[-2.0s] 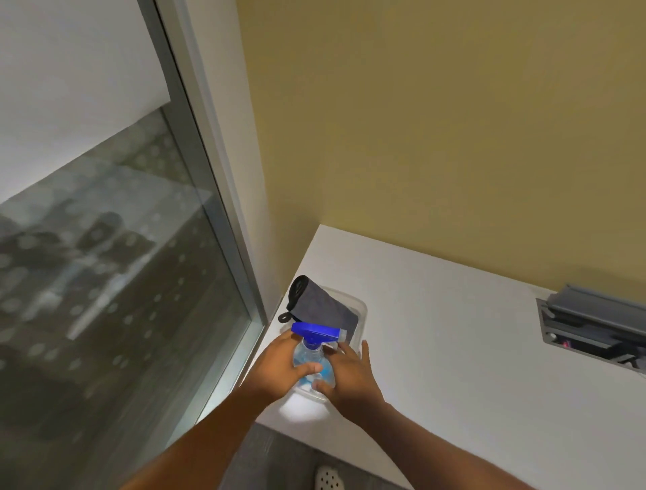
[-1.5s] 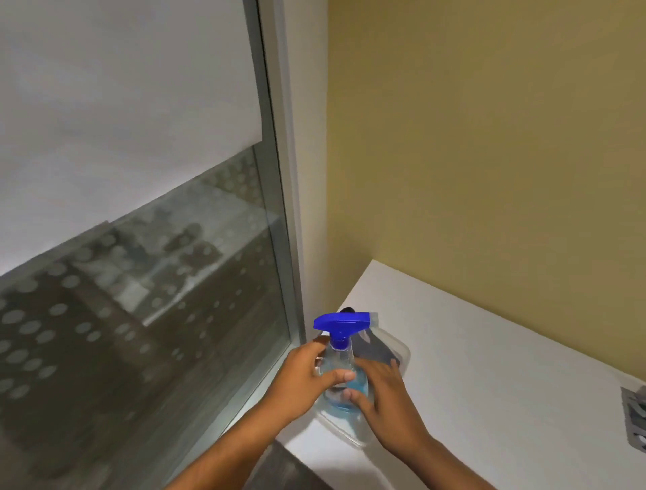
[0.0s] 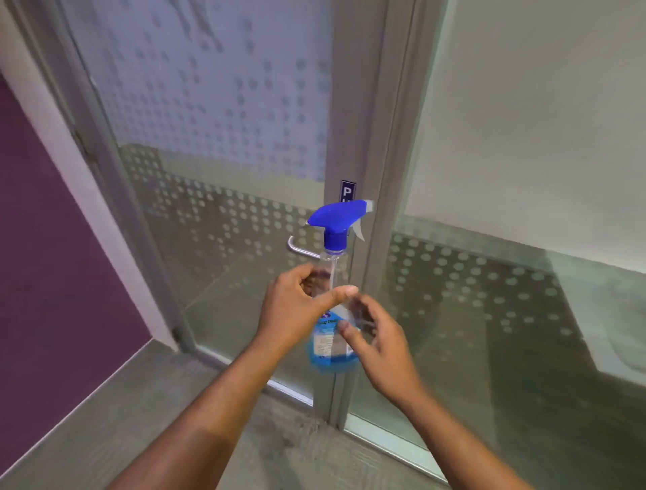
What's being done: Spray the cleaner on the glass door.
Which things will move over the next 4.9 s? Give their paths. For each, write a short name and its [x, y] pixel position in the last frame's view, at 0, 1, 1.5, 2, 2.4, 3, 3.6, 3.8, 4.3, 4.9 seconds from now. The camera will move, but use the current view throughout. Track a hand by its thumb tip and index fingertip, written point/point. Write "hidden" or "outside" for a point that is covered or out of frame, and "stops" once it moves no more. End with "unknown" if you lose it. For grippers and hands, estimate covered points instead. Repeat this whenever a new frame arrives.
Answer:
spray bottle with blue nozzle: [333, 293] [211, 163] [199, 148] [107, 42] outside outside outside outside [93, 1] [133, 22]
left hand: [356, 288]/[336, 282] [232, 202]/[210, 163] [213, 212]/[205, 194] [90, 75]/[106, 9] outside outside outside outside [104, 20]/outside [109, 26]/outside
right hand: [342, 322]/[347, 293] [205, 137]/[210, 134] [160, 90]/[173, 78] outside outside outside outside outside outside outside

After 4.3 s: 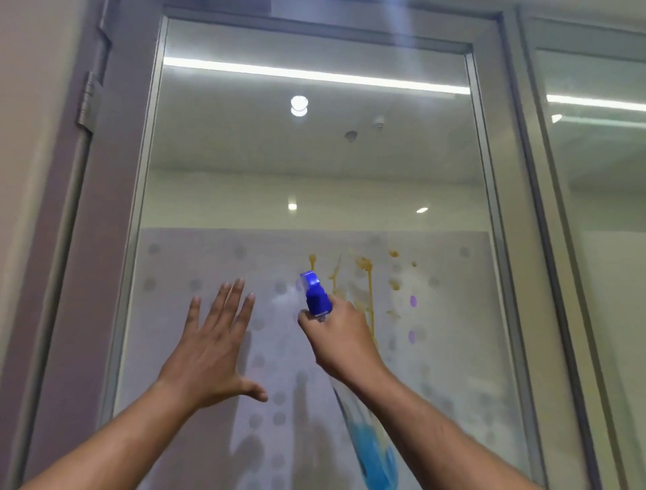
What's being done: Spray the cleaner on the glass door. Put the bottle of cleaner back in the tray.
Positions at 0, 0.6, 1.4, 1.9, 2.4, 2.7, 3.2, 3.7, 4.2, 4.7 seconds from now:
spray bottle with blue nozzle: [348, 394] [410, 412] [431, 470] outside outside outside outside hidden outside outside
left hand: [270, 396]/[247, 297] [266, 401]/[247, 293] [266, 400]/[245, 292] [266, 400]/[246, 291] [268, 397]/[246, 291] [397, 426]/[347, 327] outside unknown
right hand: [310, 314]/[323, 326] [386, 325]/[394, 340] [407, 380]/[415, 398] [358, 411]/[366, 428] [414, 413]/[418, 423] [505, 429]/[500, 426] outside outside outside outside

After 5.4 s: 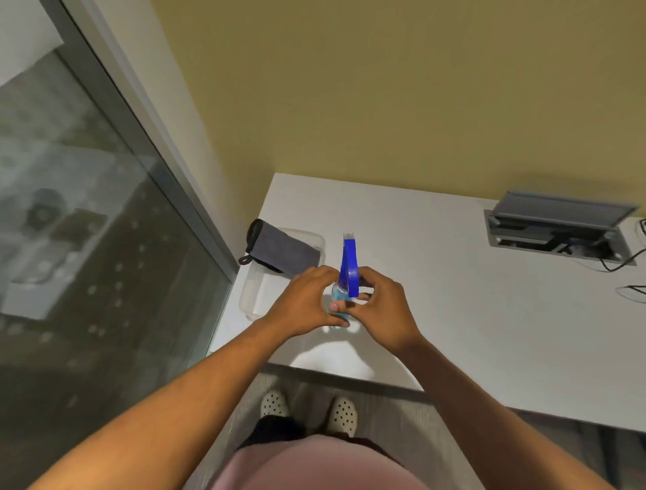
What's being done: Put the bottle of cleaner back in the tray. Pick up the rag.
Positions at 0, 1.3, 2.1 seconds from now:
gray rag with black trim: [282, 250] [289, 252] [275, 227]
left hand: [352, 318]/[346, 274] [288, 254]/[275, 229] [258, 204]/[256, 206]
right hand: [332, 302]/[345, 273] [351, 293]/[355, 258] [266, 209]/[264, 195]

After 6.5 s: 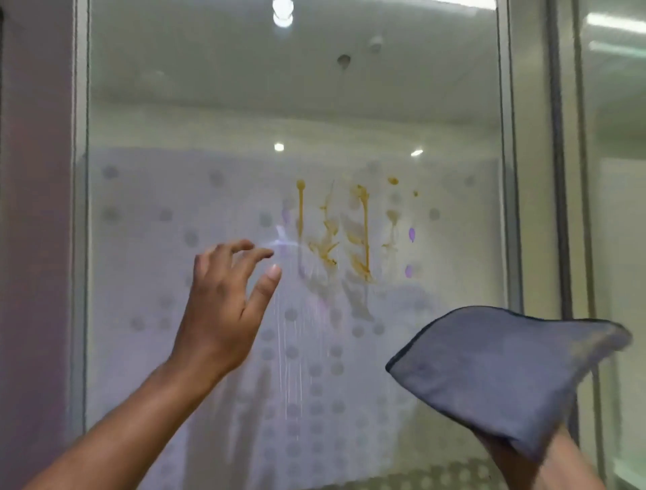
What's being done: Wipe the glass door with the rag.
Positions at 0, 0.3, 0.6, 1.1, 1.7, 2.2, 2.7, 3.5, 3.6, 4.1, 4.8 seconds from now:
gray rag with black trim: hidden [473, 211] [431, 215] [413, 265] [459, 223] [305, 320] [307, 344] [280, 392] [235, 424] [376, 443] [319, 352]
left hand: [272, 270]/[273, 256] [256, 220]/[237, 173] [239, 219]/[221, 174] [241, 221]/[222, 174] [240, 219]/[223, 174] [233, 224]/[218, 173] [209, 274]/[197, 222] [213, 276]/[198, 221] [210, 282]/[197, 227] [213, 276]/[196, 224] [208, 275]/[198, 224]

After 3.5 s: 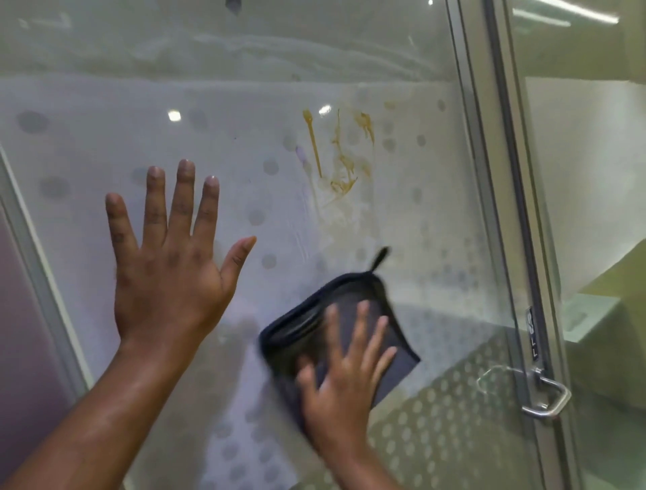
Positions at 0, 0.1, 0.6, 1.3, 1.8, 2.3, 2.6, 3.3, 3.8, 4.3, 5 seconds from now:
gray rag with black trim: [338, 349] [303, 397] [426, 363] [376, 292] [439, 235] [446, 205] [402, 132] [326, 168] [381, 120] [338, 212] [286, 229]
left hand: [243, 239]/[202, 173] [242, 247]/[203, 181] [243, 239]/[202, 176] [239, 237]/[202, 177] [241, 238]/[201, 179] [239, 209]/[181, 152] [248, 207]/[188, 150] [192, 236]/[124, 177] [194, 236]/[126, 180] [161, 240]/[103, 172] [124, 250]/[66, 182]
right hand: [298, 360]/[326, 309] [271, 423]/[280, 366] [404, 346]/[414, 350] [332, 283]/[371, 249] [415, 228]/[431, 198] [428, 209]/[426, 176] [376, 137]/[376, 99] [301, 192]/[285, 150] [352, 116]/[357, 80] [313, 226]/[299, 186] [264, 255]/[242, 220]

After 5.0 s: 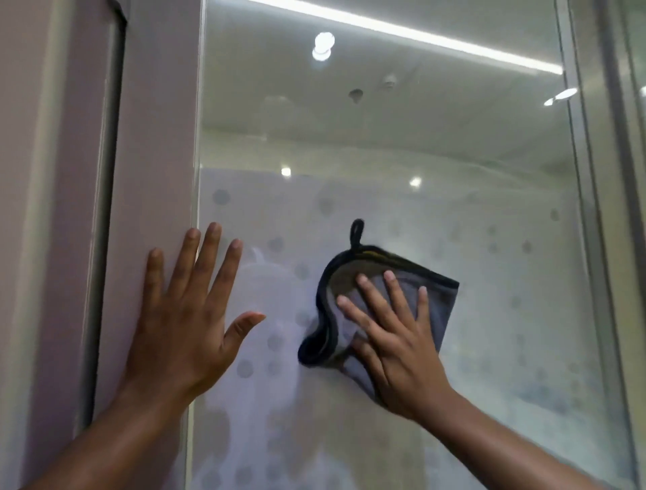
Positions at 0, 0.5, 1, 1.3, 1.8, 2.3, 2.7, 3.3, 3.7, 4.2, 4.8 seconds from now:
gray rag with black trim: [382, 313] [340, 221] [463, 255] [487, 238] [505, 269] [565, 331] [387, 408] outside outside [293, 187] [271, 380]
left hand: [258, 305]/[233, 244] [256, 303]/[231, 246] [339, 303]/[303, 246] [325, 303]/[298, 244] [339, 307]/[303, 246] [345, 302]/[307, 239] [332, 298]/[303, 241] [341, 300]/[308, 241] [338, 300]/[304, 237] [193, 313]/[167, 255] [161, 329]/[162, 270]
right hand: [357, 333]/[344, 295] [312, 238]/[303, 197] [435, 251]/[453, 216] [473, 247]/[464, 216] [485, 256]/[506, 236] [555, 320]/[564, 323] [371, 424]/[366, 381] [533, 465]/[543, 472] outside/[362, 445] [258, 196]/[264, 158] [229, 405]/[238, 357]

